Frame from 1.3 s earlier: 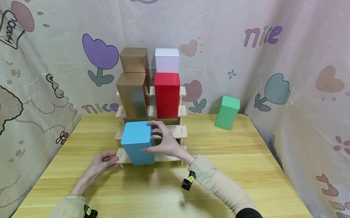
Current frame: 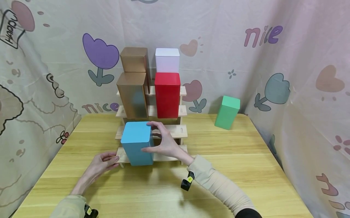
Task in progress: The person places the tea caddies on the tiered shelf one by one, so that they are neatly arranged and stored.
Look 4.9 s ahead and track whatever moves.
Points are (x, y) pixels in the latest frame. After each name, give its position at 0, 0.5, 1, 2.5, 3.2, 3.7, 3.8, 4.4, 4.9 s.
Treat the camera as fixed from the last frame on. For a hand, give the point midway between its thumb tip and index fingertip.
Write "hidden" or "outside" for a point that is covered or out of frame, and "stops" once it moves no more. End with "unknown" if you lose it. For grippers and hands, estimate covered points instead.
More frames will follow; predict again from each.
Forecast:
right hand: (141, 137) (141, 137) (140, 137) (161, 132) (192, 118) (220, 109) (223, 108) (227, 109) (225, 112)

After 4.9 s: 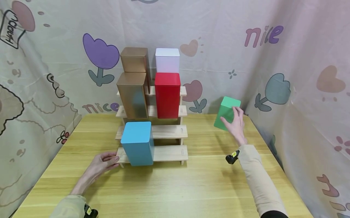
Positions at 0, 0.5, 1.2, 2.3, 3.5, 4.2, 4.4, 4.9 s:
green tea caddy: (227, 113) (227, 113) (225, 115) (225, 116) (223, 118) (222, 118) (221, 117) (218, 115)

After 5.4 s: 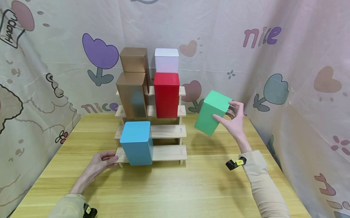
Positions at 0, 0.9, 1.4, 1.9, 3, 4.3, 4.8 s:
green tea caddy: (212, 113) (197, 118) (186, 125) (178, 130) (170, 137) (168, 140) (168, 141)
right hand: (220, 108) (205, 114) (193, 121) (185, 126) (175, 133) (173, 136) (172, 139)

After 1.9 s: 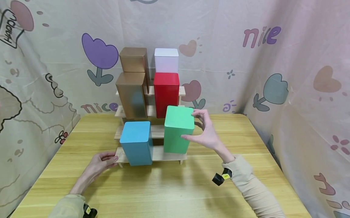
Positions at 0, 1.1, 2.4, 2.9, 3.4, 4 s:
green tea caddy: (178, 130) (170, 137) (168, 140) (168, 141) (168, 142) hidden
right hand: (185, 126) (175, 133) (173, 136) stops

